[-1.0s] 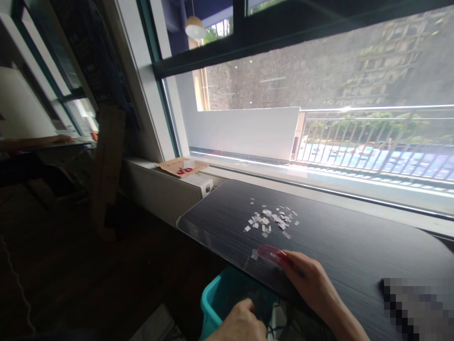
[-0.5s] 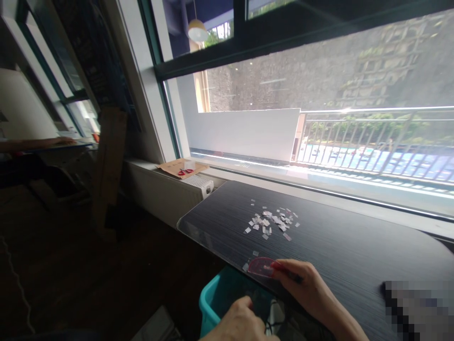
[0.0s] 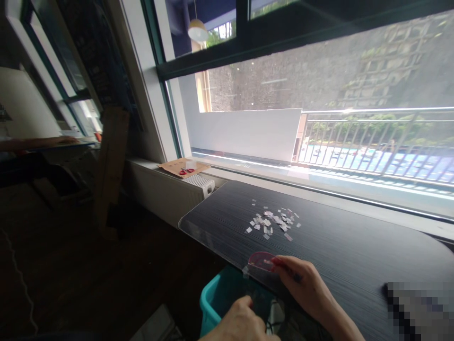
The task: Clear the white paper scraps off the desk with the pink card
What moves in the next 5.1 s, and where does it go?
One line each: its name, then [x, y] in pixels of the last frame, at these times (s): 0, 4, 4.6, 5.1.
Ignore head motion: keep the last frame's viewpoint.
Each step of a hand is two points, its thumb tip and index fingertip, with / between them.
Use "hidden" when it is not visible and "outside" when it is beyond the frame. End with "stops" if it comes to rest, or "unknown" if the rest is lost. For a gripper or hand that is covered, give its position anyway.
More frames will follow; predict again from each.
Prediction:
translucent pink card: [262, 262] [266, 248] [258, 261] [269, 244]
white paper scrap: hidden [247, 262] [244, 272] hidden
right hand: [277, 265]/[270, 265] [278, 254]/[272, 253] [273, 262]/[266, 263] [278, 253]/[273, 249]

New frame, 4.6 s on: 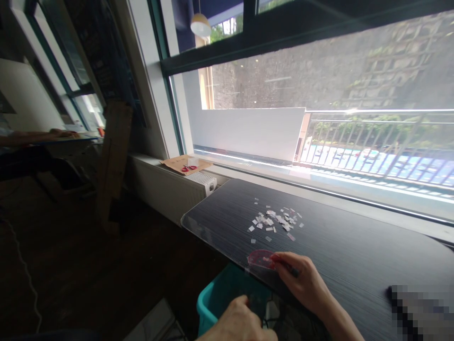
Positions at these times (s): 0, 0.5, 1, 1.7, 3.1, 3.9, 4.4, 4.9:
translucent pink card: [261, 260] [272, 243] [273, 246] [264, 248] [263, 249] [262, 259] [266, 267] [271, 247]
right hand: [276, 262]/[269, 262] [281, 252]/[276, 248] [280, 253]/[270, 248] [279, 257]/[270, 254] [277, 253]/[270, 251] [277, 260]/[271, 261] [282, 263]/[276, 265] [284, 251]/[279, 248]

